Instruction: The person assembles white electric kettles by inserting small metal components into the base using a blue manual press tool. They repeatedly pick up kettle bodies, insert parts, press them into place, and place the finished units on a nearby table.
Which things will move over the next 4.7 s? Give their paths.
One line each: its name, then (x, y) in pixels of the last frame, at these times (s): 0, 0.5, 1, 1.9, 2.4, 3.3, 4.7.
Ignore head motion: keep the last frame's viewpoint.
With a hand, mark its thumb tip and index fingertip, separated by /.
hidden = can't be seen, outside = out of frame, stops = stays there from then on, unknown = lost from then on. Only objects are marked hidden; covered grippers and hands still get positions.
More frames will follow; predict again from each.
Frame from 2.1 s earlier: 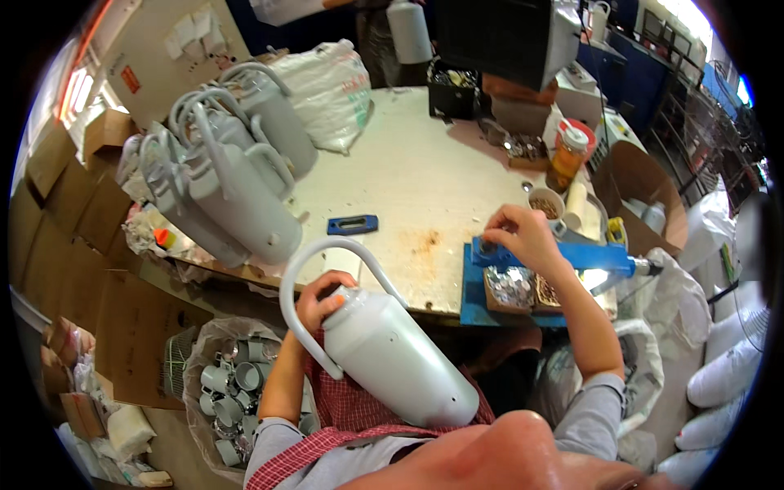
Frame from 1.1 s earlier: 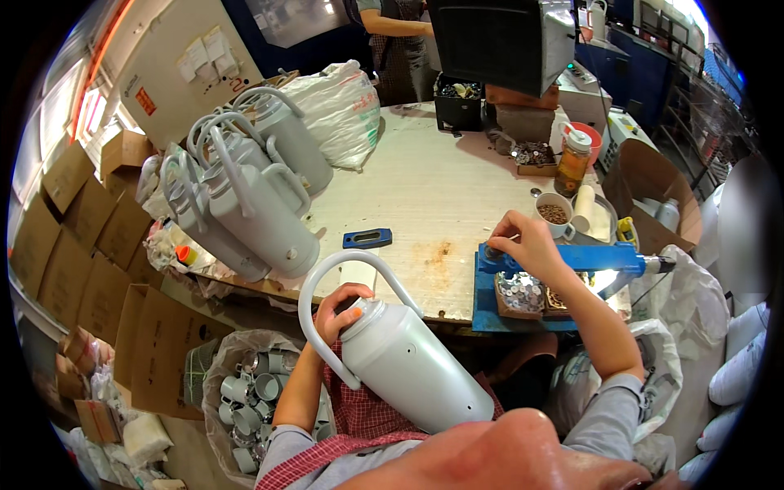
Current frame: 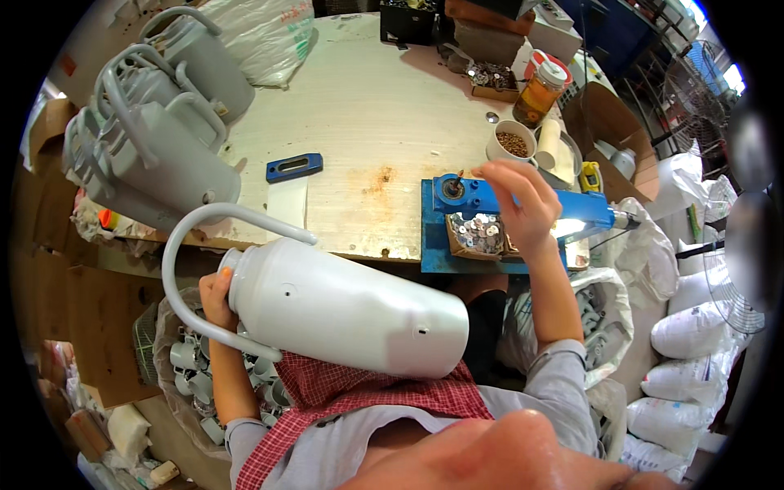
light gray kettle body: (343, 309) (329, 289) (351, 210) (499, 210) (470, 201) (495, 207) (475, 204)
gray plastic side handle: hidden hidden hidden hidden hidden (639, 252) (495, 164)
left hand: (225, 270)/(235, 294) (201, 276)/(224, 271) (208, 228)/(230, 215) (385, 214)/(383, 212) (352, 194)/(359, 179) (386, 203)/(385, 198) (418, 205)/(419, 203)
right hand: (487, 183)/(487, 170) (469, 182)/(475, 164) (472, 232)/(478, 202) (579, 246)/(581, 234) (597, 324)/(608, 322) (631, 261)/(643, 239) (489, 174)/(484, 149)

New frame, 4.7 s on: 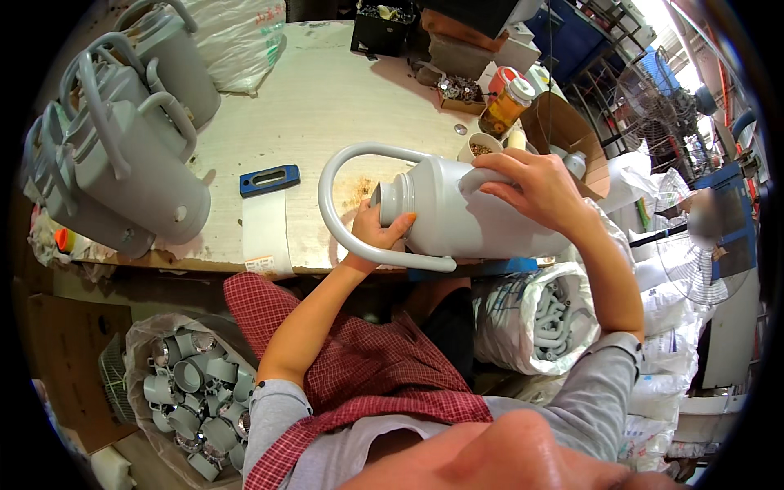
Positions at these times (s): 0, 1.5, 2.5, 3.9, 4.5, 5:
light gray kettle body: (472, 214) (469, 212) (312, 233) (304, 241) (312, 254) (304, 248)
gray plastic side handle: (496, 179) (489, 179) (284, 158) (271, 176) (282, 186) (263, 182)
left hand: (412, 217)/(408, 214) (406, 212)/(404, 207) (182, 272)/(210, 256) (178, 292)/(206, 277) (187, 295)/(212, 282) (173, 299)/(199, 282)
right hand: (491, 188)/(486, 165) (475, 194)/(481, 171) (497, 226)/(498, 223) (468, 191)/(463, 186) (474, 203)/(469, 200) (465, 239)/(457, 234)

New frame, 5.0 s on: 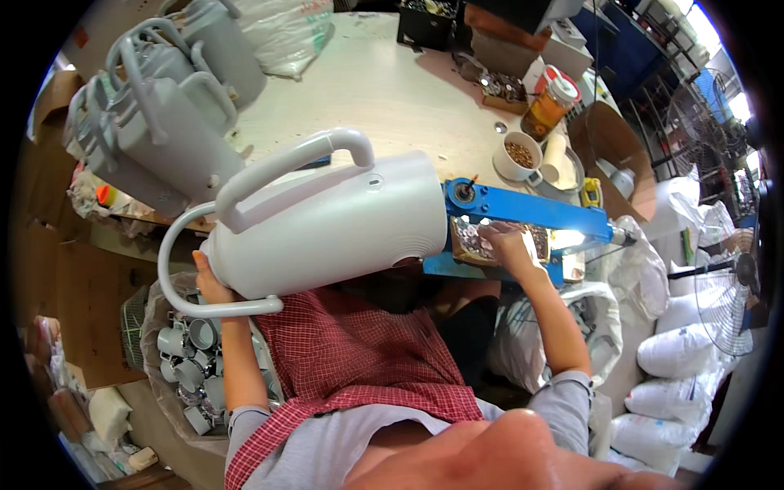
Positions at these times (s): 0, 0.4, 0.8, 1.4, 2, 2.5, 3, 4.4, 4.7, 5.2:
light gray kettle body: (325, 227) (328, 230) (333, 236) (359, 226) (403, 220) (404, 206) (401, 205) (301, 173) (277, 234) (294, 329)
gray plastic side handle: (292, 159) (296, 165) (304, 169) (330, 160) (397, 153) (411, 140) (411, 139) (233, 98) (190, 174) (233, 296)
round gray base cap: hidden hidden hidden hidden hidden hidden hidden (565, 443) (578, 443) (428, 293)
left hand: (193, 255)/(220, 244) (197, 251)/(224, 243) (196, 252)/(224, 243) (208, 228)/(237, 217) (267, 198)/(292, 201) (268, 185)/(295, 198) (269, 184)/(292, 189) (279, 198)/(294, 196) (202, 246)/(218, 239) (189, 358)/(203, 339)
right hand: (489, 240)/(482, 233) (501, 239)/(498, 230) (508, 199)/(508, 188) (496, 215)/(504, 197) (523, 219)/(538, 199) (485, 170)/(481, 136) (485, 176)/(481, 145) (600, 430)/(598, 443) (599, 457)/(594, 457) (427, 339)/(460, 270)

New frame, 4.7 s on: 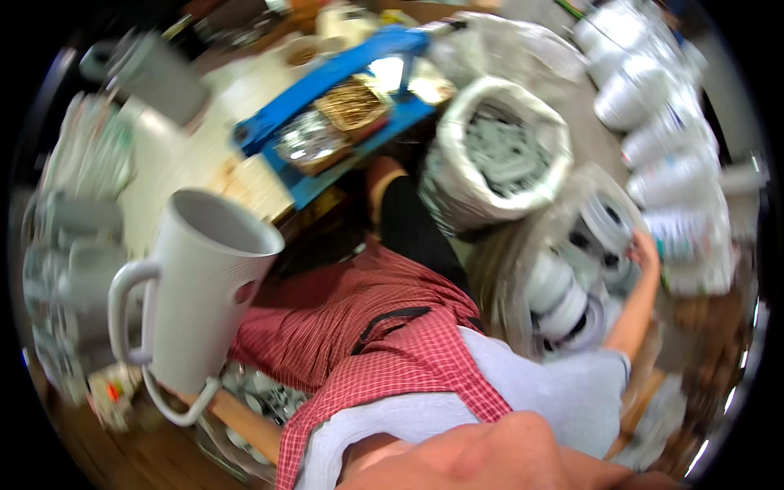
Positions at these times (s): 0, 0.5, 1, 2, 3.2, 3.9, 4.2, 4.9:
light gray kettle body: (202, 288) (277, 338) (256, 340) (263, 347) (271, 373) (284, 365) (282, 370) (258, 390)
gray plastic side handle: (120, 312) (223, 357) (221, 360) (212, 358) (289, 360) (262, 340) (258, 341) (220, 377)
round gray base cap: (603, 229) (280, 226) (219, 264) (267, 241) (331, 351) (357, 333) (353, 339) (306, 331)
barcode label sticker: hidden hidden hidden hidden (220, 276) (322, 362) (319, 362) (275, 330)
left hand: (168, 347)/(174, 332) (237, 431)/(234, 408) (253, 443)/(248, 424) (244, 459)/(241, 438) (201, 418)/(219, 422) (200, 410)/(207, 397) (199, 413)/(207, 398) (208, 457)/(208, 444)
right hand: (633, 228)/(629, 231) (314, 260)/(281, 187) (264, 303)/(221, 252) (198, 256)/(184, 239) (212, 265)/(208, 259) (310, 357)/(288, 354) (307, 359)/(285, 355) (375, 442)/(334, 468)

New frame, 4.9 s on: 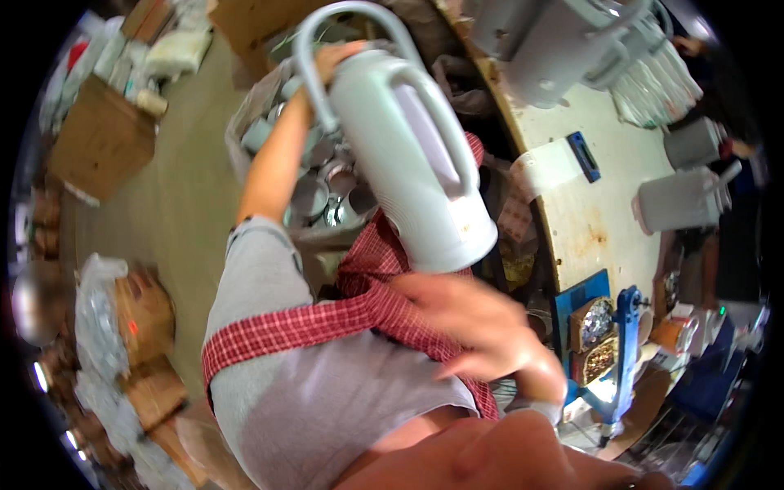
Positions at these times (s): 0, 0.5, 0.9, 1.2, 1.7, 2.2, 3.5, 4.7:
light gray kettle body: (410, 159) (355, 87) (400, 99) stops
light gray kettle body: (680, 201) (680, 201) (681, 204) (673, 192) (492, 255) (499, 267) (493, 251) (477, 229)
gray plastic side handle: (441, 125) (397, 89) (429, 126) (429, 126) hidden hidden hidden hidden
round gray base cap: (458, 251) (361, 148) hidden hidden hidden hidden hidden hidden
small brass rivet: hidden hidden hidden hidden hidden hidden (636, 304) (620, 301)
left hand: (357, 47)/(368, 56) (348, 16)/(319, 23) (445, 7)/(443, 10) (490, 180)/(495, 167) (577, 128)/(591, 164) (605, 233)/(597, 236) (583, 184)/(576, 191) (513, 106)/(502, 120)
right hand: (434, 374)/(404, 308) (330, 330)/(294, 277) (716, 184)/(726, 192) (738, 178)/(730, 187) (624, 202)/(628, 183) (584, 350)/(589, 344) (644, 307)/(646, 305) (588, 334)/(588, 333)

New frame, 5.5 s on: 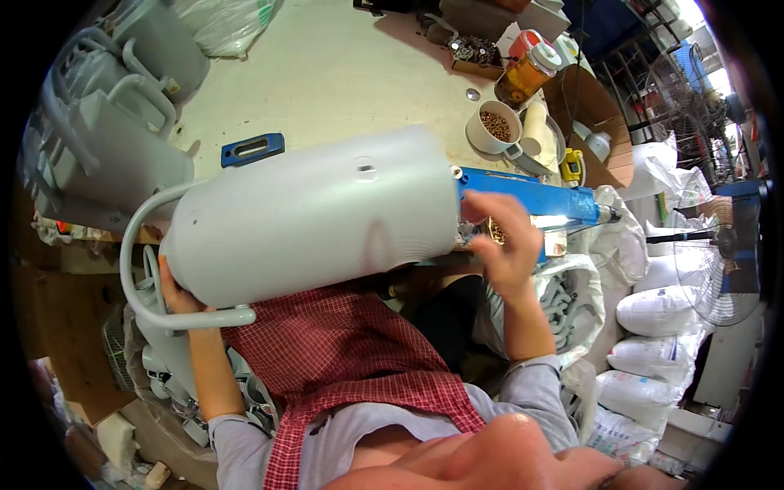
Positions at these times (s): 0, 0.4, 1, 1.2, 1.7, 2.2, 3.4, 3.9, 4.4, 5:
light gray kettle body: (312, 218) (472, 192) (487, 193) (493, 196) (488, 206) (436, 188) (477, 195) (457, 194) (456, 191) (466, 188)
gray plastic side handle: hidden hidden hidden hidden hidden hidden (547, 193) (494, 165) (489, 164) (491, 147)
left hand: (160, 260)/(178, 236) (326, 199)/(342, 216) (354, 190)/(372, 201) (360, 192)/(377, 201) (344, 192)/(363, 194) (293, 166)/(313, 152) (394, 216)/(385, 190) (413, 225)/(399, 187) (416, 230)/(395, 182) (363, 175)/(381, 178)
right hand: (463, 232)/(477, 203) (561, 245)/(560, 235) (573, 245)/(572, 233) (576, 247)/(575, 236) (576, 255)/(575, 245) (573, 308)/(582, 309) (526, 211)/(537, 174) (487, 182)/(484, 152) (483, 181)/(478, 149) (462, 176)/(477, 134)

